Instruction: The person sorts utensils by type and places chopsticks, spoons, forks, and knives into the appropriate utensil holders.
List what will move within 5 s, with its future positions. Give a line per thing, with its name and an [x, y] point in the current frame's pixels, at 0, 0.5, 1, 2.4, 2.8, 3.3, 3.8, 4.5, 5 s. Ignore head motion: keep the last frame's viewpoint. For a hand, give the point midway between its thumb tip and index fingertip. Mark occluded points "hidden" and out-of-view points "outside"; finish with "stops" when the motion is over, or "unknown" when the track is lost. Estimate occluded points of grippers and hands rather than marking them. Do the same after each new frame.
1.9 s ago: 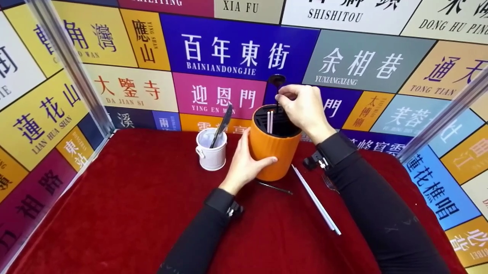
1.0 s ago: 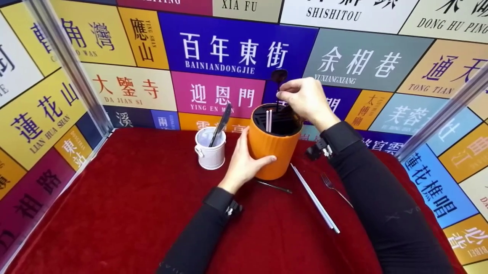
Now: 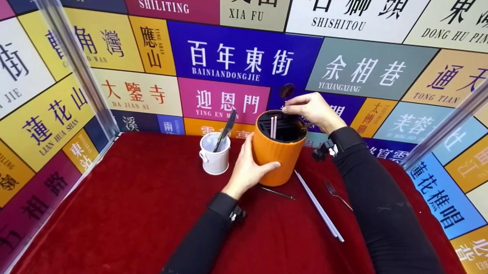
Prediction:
dark metal spoon: [284, 105] [284, 107] [281, 109] [303, 125] stops
metal fork: [342, 199] [342, 199] [342, 199] [342, 199] [342, 199] [342, 199] [342, 199] [353, 207] [347, 185]
right hand: [287, 105] [286, 107] [284, 109] [307, 110] [310, 127] [325, 153] [344, 187] [345, 198] [343, 171]

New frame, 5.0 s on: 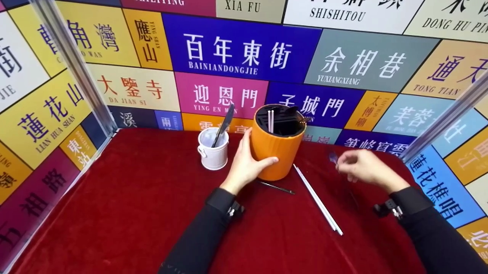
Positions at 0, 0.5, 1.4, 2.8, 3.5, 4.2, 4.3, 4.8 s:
metal fork: [345, 179] [340, 128] [315, 112] [304, 124] [307, 120] stops
right hand: [342, 165] [347, 116] [322, 104] [305, 129] [315, 138] [317, 156] [316, 162] [311, 181]

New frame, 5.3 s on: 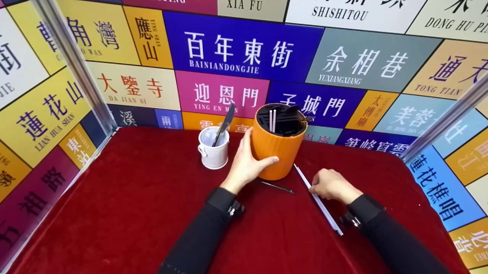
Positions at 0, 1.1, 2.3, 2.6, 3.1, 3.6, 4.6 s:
light blue chopstick: [320, 201] [325, 157] [323, 93] [301, 108] [289, 116] [282, 119] [285, 125]
right hand: [315, 188] [325, 147] [321, 95] [302, 108] [291, 117] [284, 122] [291, 123]

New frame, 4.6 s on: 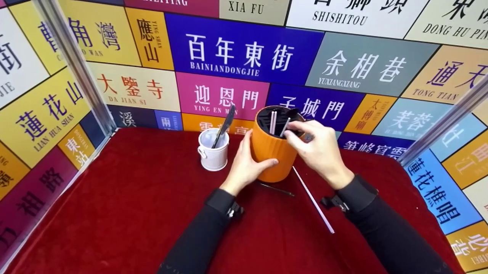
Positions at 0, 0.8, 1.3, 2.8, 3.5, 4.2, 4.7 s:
pale pink chopstick: [313, 199] [313, 199] [313, 199] [315, 190] [326, 143] [341, 102] [324, 100]
right hand: [291, 126] [313, 140] [313, 171] [314, 177] [330, 135] [342, 102] [323, 101]

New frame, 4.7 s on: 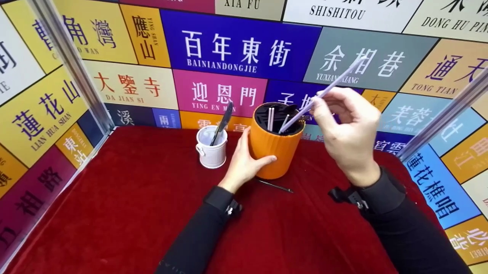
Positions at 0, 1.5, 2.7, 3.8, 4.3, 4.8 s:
pale pink chopstick: [321, 95] [284, 120] [266, 114] stops
right hand: [320, 97] [287, 122] [308, 132] [302, 132] [295, 131] [291, 134]

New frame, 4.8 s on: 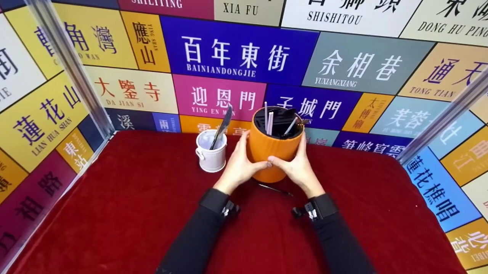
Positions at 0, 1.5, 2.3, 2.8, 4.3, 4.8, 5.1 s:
slender metal spoon: [268, 187] [264, 186] [260, 190] [245, 189] [241, 189] stops
left hand: [265, 142] [263, 188] [263, 187] [246, 186] [251, 183] [244, 179] [242, 181]

